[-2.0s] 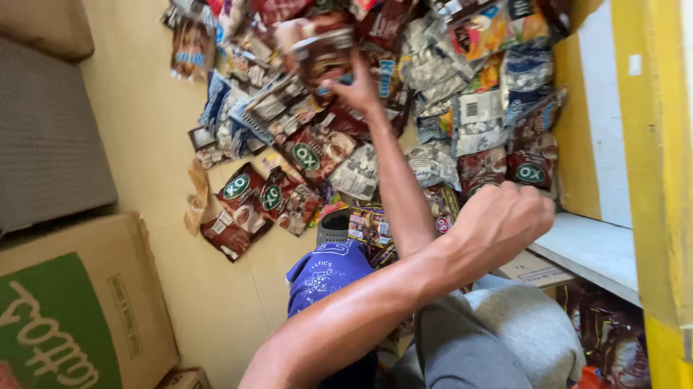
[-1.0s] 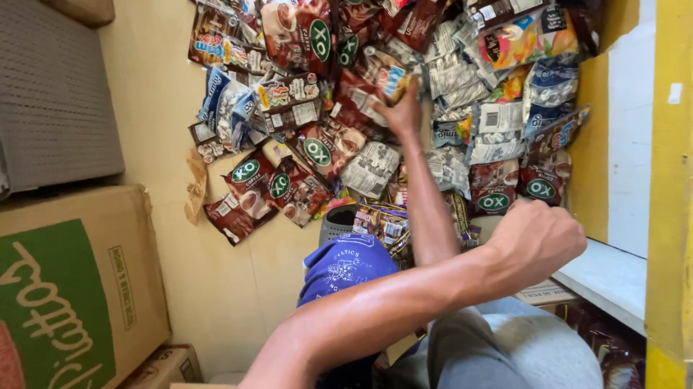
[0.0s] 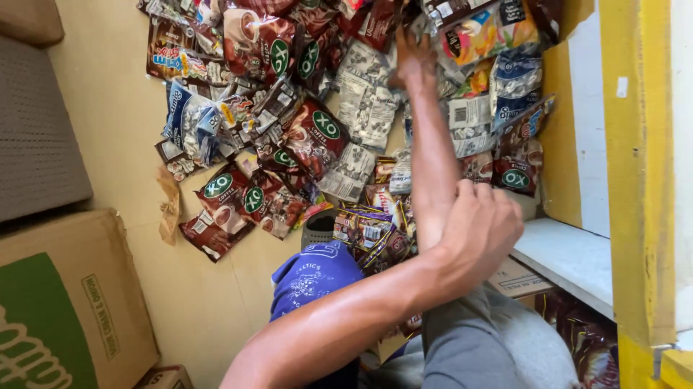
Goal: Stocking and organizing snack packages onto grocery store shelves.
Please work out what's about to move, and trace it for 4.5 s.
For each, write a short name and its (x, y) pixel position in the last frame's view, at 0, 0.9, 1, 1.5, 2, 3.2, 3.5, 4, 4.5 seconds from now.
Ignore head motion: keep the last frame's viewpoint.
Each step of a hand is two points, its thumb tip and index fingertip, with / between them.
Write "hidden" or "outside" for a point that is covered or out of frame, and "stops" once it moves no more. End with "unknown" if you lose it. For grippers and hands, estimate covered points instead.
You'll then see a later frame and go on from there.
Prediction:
brown Champi candy bag: hidden hidden (432, 61) (414, 57) (388, 72) (409, 61) (363, 232) hidden hidden
left hand: (496, 223)/(496, 208) (503, 221)/(506, 207) (509, 224)/(509, 211) (447, 212)/(445, 188) (456, 225)/(454, 199) (460, 263)/(466, 227) (436, 267)/(440, 227) (407, 256)/(415, 219) (413, 258)/(422, 214)
right hand: (386, 83)/(399, 24) (399, 76)/(401, 82) (416, 78)/(423, 72) (401, 62)/(413, 62) (376, 82)/(398, 57) (404, 79)/(416, 58) (401, 214)/(367, 204) (411, 49)/(408, 43) (418, 88)/(417, 90)

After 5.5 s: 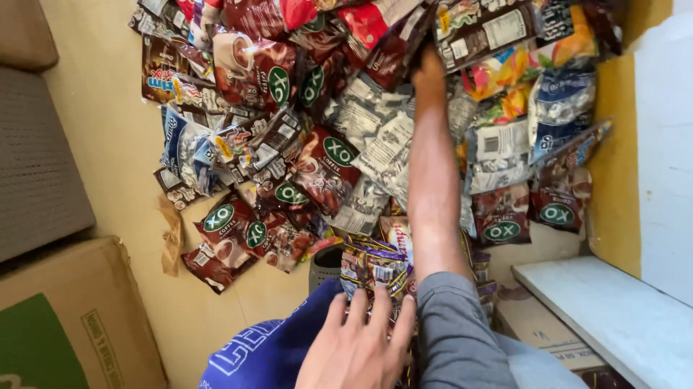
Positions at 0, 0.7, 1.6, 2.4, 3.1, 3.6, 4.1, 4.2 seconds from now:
orange and yellow fruit candy bag: (525, 54) (525, 54) (525, 54) (435, 63) (389, 68) stops
dark brown candy bag with white labels: (487, 30) (487, 30) (455, 37) (301, 54) (103, 76) stops
Curly Tops chocolate bag: hidden hidden outside (306, 23) (281, 91) stops
bunch of dark brown and colorful candy bags: hidden hidden hidden hidden (424, 17) (428, 33) (341, 2) outside
left hand: (403, 348)/(402, 293) (393, 323)/(395, 267) (405, 347)/(405, 299) (371, 324)/(382, 287) (380, 323)/(377, 265) (385, 321)/(383, 267) (381, 307)/(382, 256) (383, 303)/(385, 251)
right hand: (425, 29)/(415, 23) (420, 109)/(421, 117) (464, 18)/(442, 1) unknown

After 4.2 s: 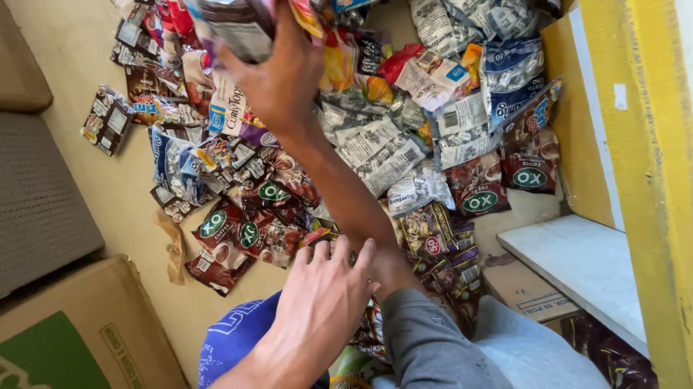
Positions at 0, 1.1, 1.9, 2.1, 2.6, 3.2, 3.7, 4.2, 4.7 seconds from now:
red and cream chocolate bag with blue logo: (426, 76) (426, 76) (426, 76) (426, 76) (426, 76) (426, 76) (372, 113) (399, 120) (402, 107)
bunch of dark brown and colorful candy bags: (251, 22) outside hidden hidden hidden hidden hidden hidden hidden
brown Champi candy bag: hidden hidden (434, 54) (425, 178) (438, 243) stops
left hand: (372, 286)/(369, 238) (374, 300)/(372, 285) (374, 311)/(383, 257) (383, 298)/(381, 261) (404, 297)/(402, 245) (406, 282)/(398, 236) (392, 275)/(401, 235) (402, 273)/(403, 232) (406, 270)/(401, 229)
right hand: (218, 38)/outside (388, 14)/(391, 4) (390, 104)/(395, 100) (441, 187)/(440, 175) (433, 41)/(443, 21) (441, 54)/(445, 41) (367, 87)/(362, 77) (431, 111)/(434, 115) (446, 60)/(452, 60)

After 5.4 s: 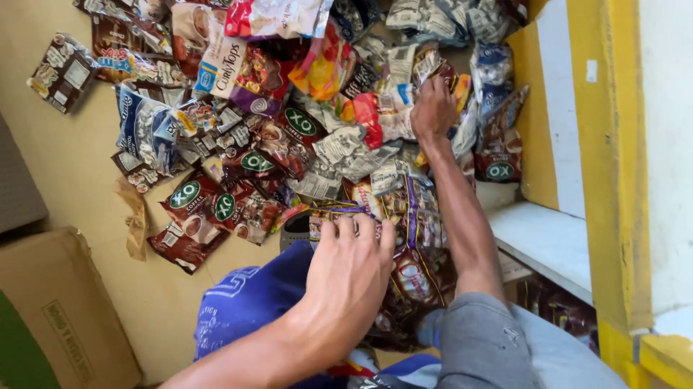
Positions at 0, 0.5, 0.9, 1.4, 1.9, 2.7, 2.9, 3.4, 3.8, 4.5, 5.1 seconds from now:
brown Champi candy bag: (431, 67) (391, 280) (397, 303) (389, 253) (414, 300) stops
brown Champi candy bag: hidden hidden hidden hidden hidden (382, 321) (380, 294) (342, 320) (394, 348) outside outside
left hand: (372, 258)/(372, 227) (296, 246)/(280, 245) (332, 274)/(309, 251) (346, 357)/(344, 332) outside outside outside outside/(383, 376) (382, 375)/(358, 351) outside/(393, 377) outside
right hand: (424, 95)/(427, 89) (411, 244)/(422, 235) (398, 252)/(398, 225) (393, 239)/(397, 227) (442, 294)/(455, 272) (395, 334)/(398, 320) (381, 319)/(383, 303) (352, 315)/(356, 313) (411, 378)/(406, 367) outside outside/(447, 388)

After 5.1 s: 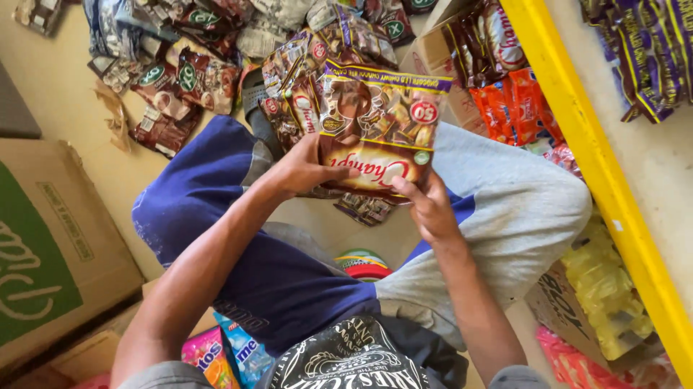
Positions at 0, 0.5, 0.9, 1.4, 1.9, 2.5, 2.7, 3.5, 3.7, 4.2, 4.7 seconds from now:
brown Champi candy bag: (379, 132) (359, 173) (411, 155) (518, 180) outside hidden hidden hidden hidden hidden hidden
left hand: (354, 174)/(359, 146) (360, 173)/(379, 137) (383, 165)/(358, 87) (429, 203)/(457, 115) (673, 108)/outside outside outside unknown
right hand: (403, 178)/(409, 149) (375, 204)/(383, 166) (416, 190)/(429, 163) (509, 211)/(560, 164) outside outside outside outside outside outside (519, 179)/(511, 169)

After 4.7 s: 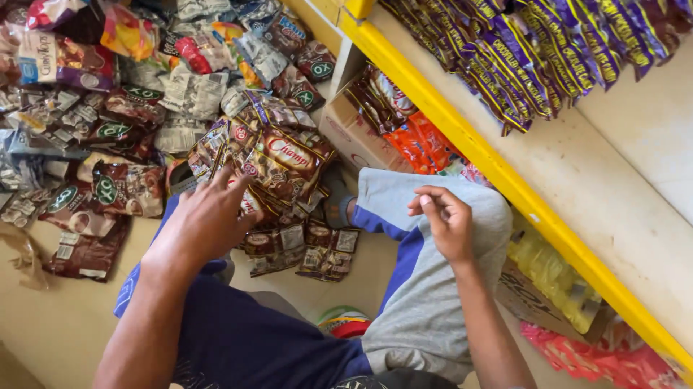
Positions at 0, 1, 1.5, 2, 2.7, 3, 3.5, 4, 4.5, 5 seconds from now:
brown Champi candy bag: (274, 246) (274, 246) (274, 246) (274, 246) (287, 237) (287, 244) (290, 262) (282, 184) (305, 185) (292, 183)
left hand: (260, 207)/(250, 164) (249, 206)/(231, 195) (247, 215)/(234, 191) (247, 217)/(226, 207) (215, 234)/(192, 226) (233, 223)/(217, 221) (271, 230)/(263, 228) (298, 221)/(277, 208) (284, 209)/(281, 213) (281, 193)/(275, 170)
right hand: (423, 198)/(416, 192) outside/(383, 376) unknown

